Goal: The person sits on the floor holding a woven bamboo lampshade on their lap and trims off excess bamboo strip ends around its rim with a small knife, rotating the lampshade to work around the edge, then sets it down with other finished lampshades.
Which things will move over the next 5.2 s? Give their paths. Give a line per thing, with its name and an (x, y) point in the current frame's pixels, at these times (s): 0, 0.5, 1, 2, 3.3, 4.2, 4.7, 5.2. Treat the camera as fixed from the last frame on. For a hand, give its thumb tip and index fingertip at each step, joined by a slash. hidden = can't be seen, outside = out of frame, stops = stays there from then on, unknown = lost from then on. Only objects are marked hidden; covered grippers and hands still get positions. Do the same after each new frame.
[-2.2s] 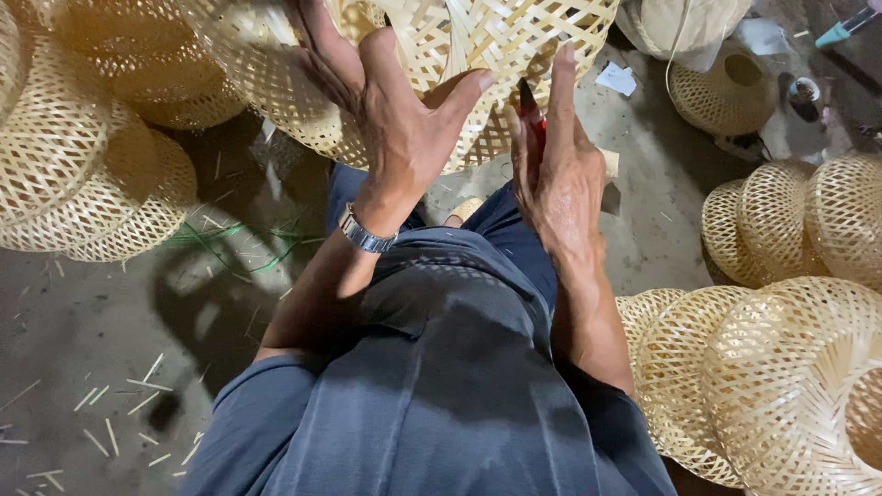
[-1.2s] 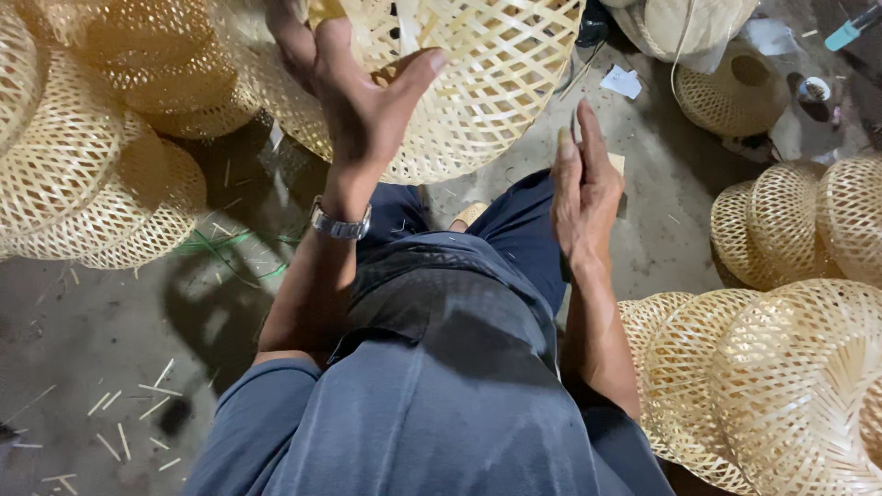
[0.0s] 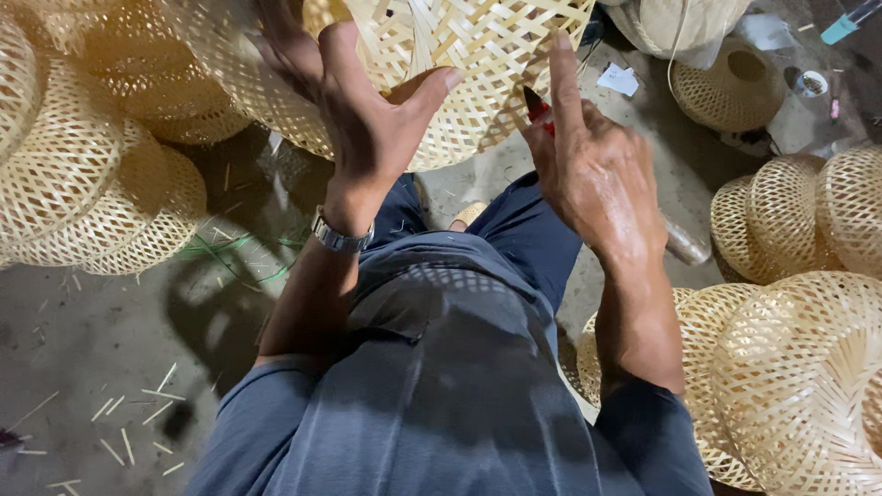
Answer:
woven bamboo lampshade: (400, 55) (407, 61) (396, 57) (428, 65) (459, 97) (462, 97) (464, 80) (455, 83)
small knife with red band: (543, 118) (545, 122) (547, 126) (585, 139) (588, 135) (615, 142) (608, 136) (574, 158)
left hand: (449, 76)/(346, 15) (442, 65)/(353, 21) (443, 70)/(345, 26) (402, 49)/(341, 22) (415, 82)/(397, 60) (404, 81)/(396, 60) (409, 88)/(373, 61) (399, 58)/(326, 15)
right hand: (532, 132)/(569, 41) (531, 119)/(538, 76) (532, 127)/(584, 49) (563, 129)/(570, 108) (525, 171)/(554, 100) (574, 126)/(585, 103) (564, 121)/(573, 98) (534, 147)/(546, 117)

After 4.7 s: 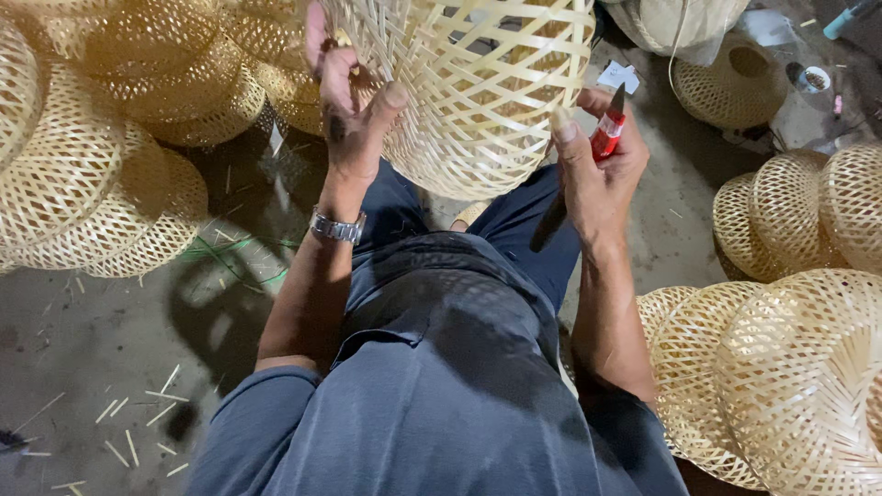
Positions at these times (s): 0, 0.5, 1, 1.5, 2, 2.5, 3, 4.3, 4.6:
woven bamboo lampshade: (462, 80) (452, 83) (446, 81) (452, 99) (456, 109) (457, 112) (451, 112) (445, 107) (442, 105)
small knife with red band: (606, 135) (573, 157) (575, 178) (594, 159) (579, 180) (566, 193) (562, 188) (549, 176) (585, 179)
left hand: (407, 89)/(371, 62) (396, 59)/(323, 17) (395, 45)/outside (410, 67)/(386, 34) (409, 73)/(389, 52) (410, 76)/(383, 53) (410, 84)/(390, 57) (432, 96)/(366, 65) (432, 88)/(368, 63)
right hand: (562, 120)/(571, 97) (532, 146)/(544, 116) (539, 165)/(547, 138) (558, 130)/(580, 106) (561, 153)/(572, 124) (553, 167)/(570, 134) (557, 158)/(568, 132) (539, 159)/(553, 124) (555, 154)/(567, 131)

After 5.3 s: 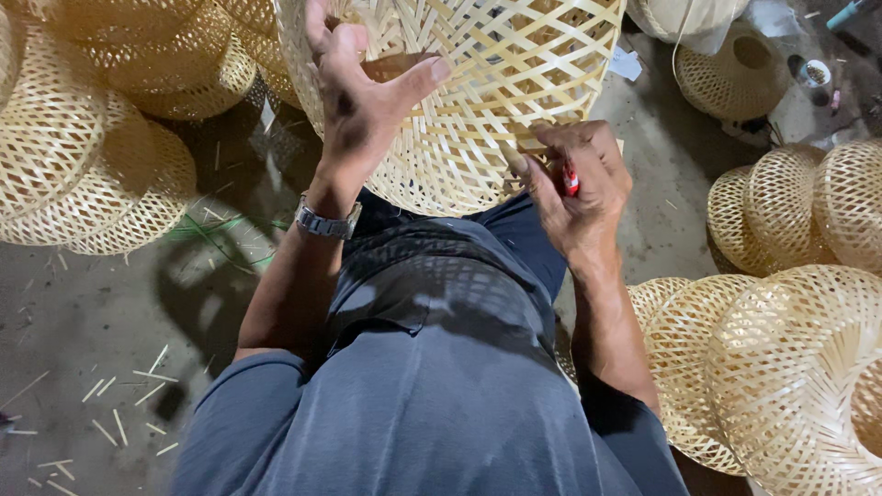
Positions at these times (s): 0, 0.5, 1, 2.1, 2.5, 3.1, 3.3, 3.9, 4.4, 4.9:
woven bamboo lampshade: (452, 90) (445, 77) (452, 87) (466, 64) (447, 69) (443, 70) (447, 72) (446, 66) (435, 54) (435, 58)
small knife with red band: (571, 180) (553, 194) (612, 148) (599, 139) (548, 169) (582, 156) (581, 153) (572, 156) (594, 158) (592, 133)
left hand: (441, 70)/(374, 50) (431, 76)/(370, 49) (420, 87)/(377, 52) (416, 89)/(375, 24) (374, 41)/outside (380, 45)/(364, 8) (386, 49)/(375, 17) (414, 55)/(354, 7) (390, 21)/(357, 14) (417, 48)/(352, 4)
right hand: (516, 159)/(541, 135) (513, 169)/(532, 150) (548, 135)/(586, 102) (541, 125)/(579, 64) (504, 163)/(538, 106) (546, 132)/(570, 91) (544, 125)/(562, 93) (538, 137)/(568, 102) (543, 128)/(570, 105) (527, 111)/(560, 86)

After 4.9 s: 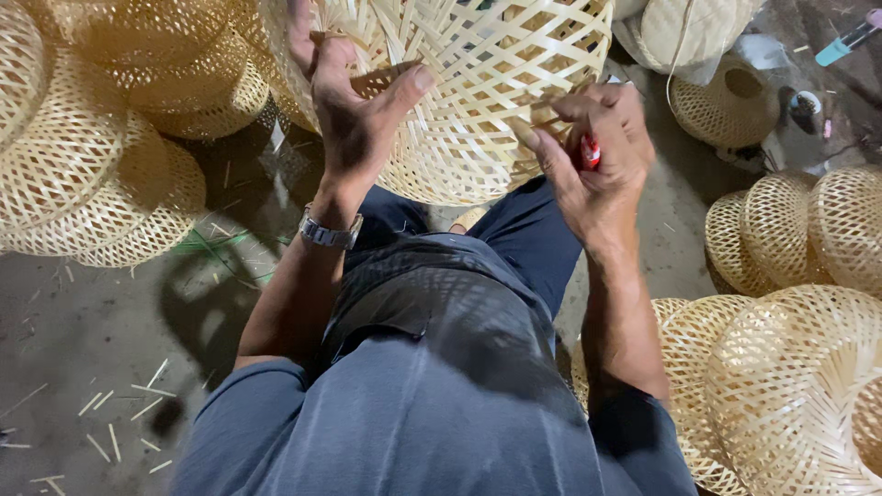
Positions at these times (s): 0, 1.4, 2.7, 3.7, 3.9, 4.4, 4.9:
woven bamboo lampshade: (441, 83) (444, 91) (443, 95) (447, 68) (445, 85) (445, 85) (434, 66)
small knife with red band: (590, 153) (590, 152) (570, 165) (582, 181) (578, 181) (572, 167) (582, 165)
left hand: (424, 73)/(365, 33) (424, 83)/(375, 69) (401, 64)/(345, 29) (394, 47)/(359, 21) (408, 48)/(355, 20) (413, 63)/(342, 23) (434, 69)/(366, 43)
right hand: (528, 132)/(558, 109) (557, 123)/(589, 105) (546, 140)/(558, 111) (541, 165)/(554, 132) (541, 161)/(554, 136) (530, 140)/(553, 112) (532, 140)/(562, 121)

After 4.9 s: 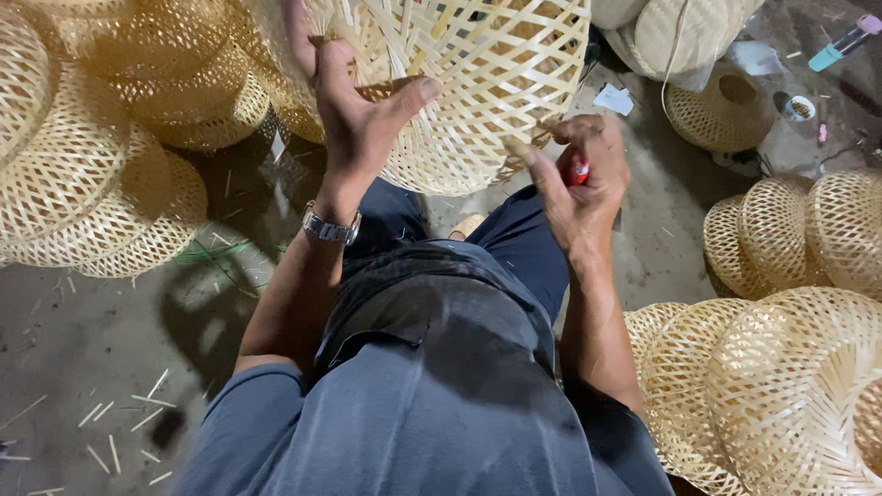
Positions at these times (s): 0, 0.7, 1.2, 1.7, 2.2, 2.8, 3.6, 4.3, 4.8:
woven bamboo lampshade: (430, 76) (436, 94) (441, 102) (436, 91) (431, 83) (444, 78) (441, 94) (390, 65) (363, 56)
small knife with red band: (576, 171) (596, 154) (582, 159) (557, 175) (588, 160) (627, 160) (581, 171) (552, 148) (544, 141)
left hand: (430, 78)/(363, 54) (443, 97)/(404, 14) (444, 107)/(414, 20) (441, 108)/(382, 47) (448, 121)/(378, 64) (436, 129)/(375, 58) (424, 147)/(367, 82) (415, 135)/(333, 50) (415, 143)/(349, 70)
right hand: (527, 146)/(555, 128) (569, 159)/(555, 115) (558, 161)/(552, 119) (541, 178)/(535, 130) (532, 148)/(556, 117) (579, 128)/(615, 95) (568, 150)/(581, 113) (540, 155)/(569, 99) (524, 141)/(587, 79)

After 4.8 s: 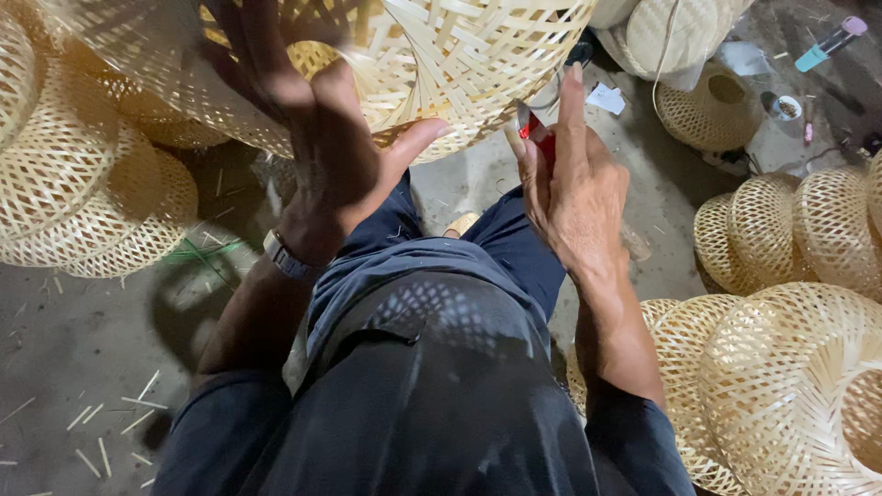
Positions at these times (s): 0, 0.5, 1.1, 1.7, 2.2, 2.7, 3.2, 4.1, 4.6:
woven bamboo lampshade: (358, 52) (333, 51) (367, 64) (388, 63) (423, 73) (427, 57) (397, 38) (422, 78) (423, 92)
small knife with red band: (540, 138) (538, 129) hidden hidden (582, 138) (541, 174) (531, 182) (589, 124) (574, 131)
left hand: (411, 140)/(344, 66) (427, 141)/(353, 33) (419, 133)/(341, 55) (418, 121)/(331, 54) (425, 122)/(354, 48) (429, 61)/(352, 22) (450, 58)/(373, 13) (436, 128)/(385, 55) (430, 135)/(415, 25)
right hand: (519, 138)/(583, 76) (514, 138)/(594, 51) (523, 125)/(534, 87) (592, 110)/(622, 75) (550, 125)/(571, 79) (504, 169)/(523, 136) (524, 169)/(514, 167) (564, 116)/(565, 85) (571, 142)/(577, 111)

